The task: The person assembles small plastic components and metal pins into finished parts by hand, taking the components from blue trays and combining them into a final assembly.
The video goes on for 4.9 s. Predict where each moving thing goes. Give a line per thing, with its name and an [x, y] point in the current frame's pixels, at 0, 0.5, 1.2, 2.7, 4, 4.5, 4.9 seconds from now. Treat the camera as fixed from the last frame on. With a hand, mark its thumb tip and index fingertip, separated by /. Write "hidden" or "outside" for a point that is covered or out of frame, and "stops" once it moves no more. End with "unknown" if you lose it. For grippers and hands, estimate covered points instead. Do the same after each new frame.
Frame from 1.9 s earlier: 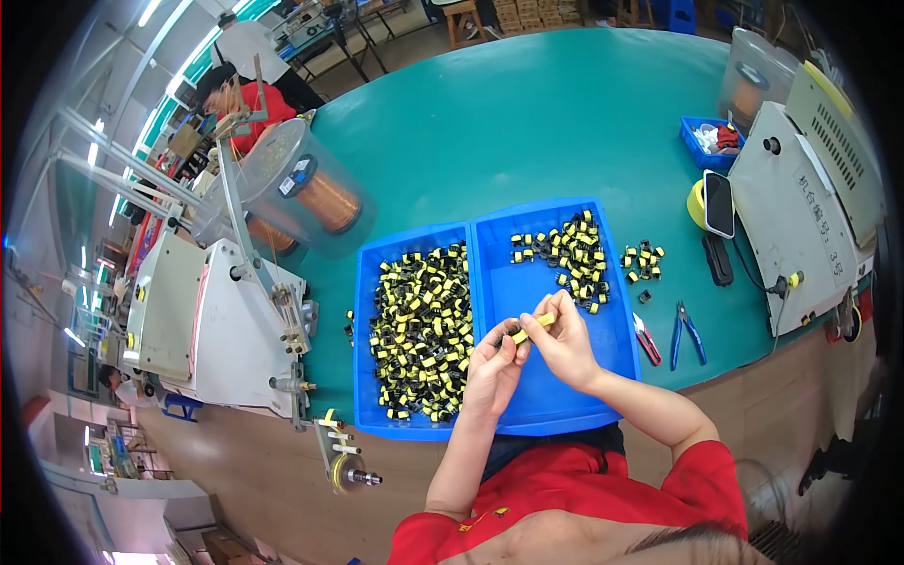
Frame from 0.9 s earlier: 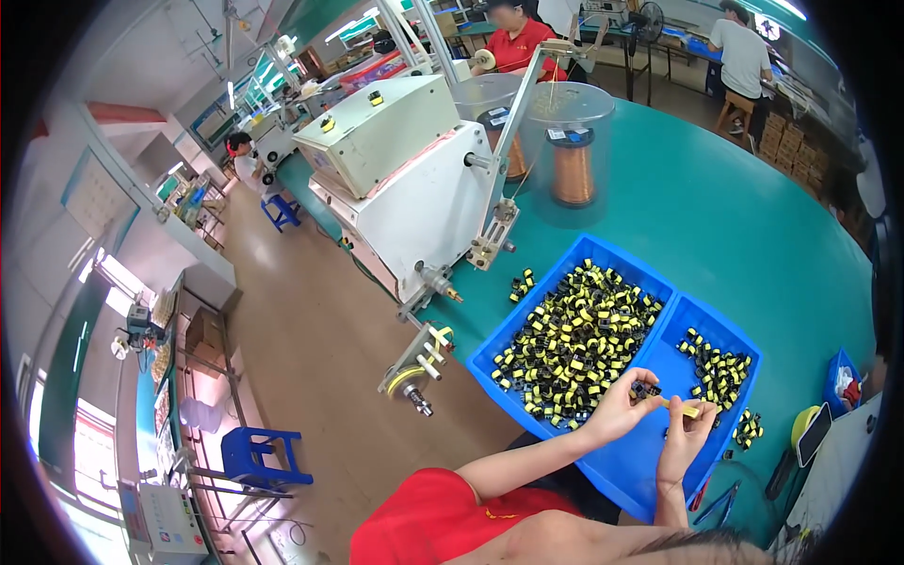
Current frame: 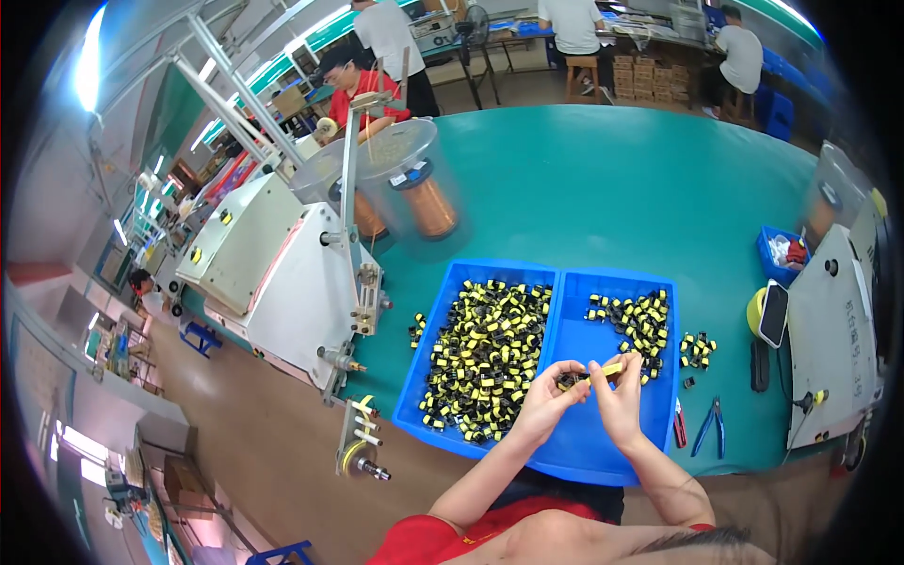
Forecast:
right hand: [594, 364]/[616, 367] [595, 369]/[614, 375] [590, 378]/[607, 384] [586, 375]/[603, 382] [583, 375]/[608, 376] stops

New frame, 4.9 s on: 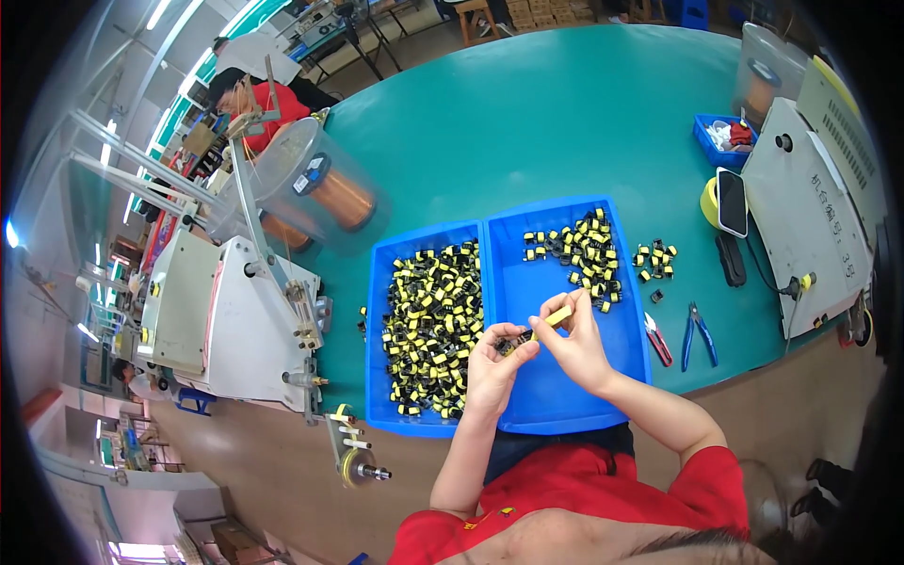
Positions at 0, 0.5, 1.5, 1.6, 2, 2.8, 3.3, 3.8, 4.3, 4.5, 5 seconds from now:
left hand: [531, 346]/[518, 327] [523, 343]/[519, 325] [516, 343]/[526, 323] [515, 343]/[527, 324] [514, 344]/[524, 322] [517, 340]/[523, 320] [505, 339]/[519, 327] [503, 341]/[519, 322] [514, 341]/[513, 317] [508, 345]/[510, 323] [484, 353]/[502, 334]
right hand: [535, 321]/[561, 311] [535, 325]/[564, 313] [537, 323]/[559, 321] [536, 323]/[559, 322] [533, 326]/[553, 325] [525, 326]/[545, 326] [533, 329]/[540, 337] [527, 333]/[535, 335] [522, 341]/[534, 339] [521, 343]/[539, 337] [513, 366]/[514, 336]

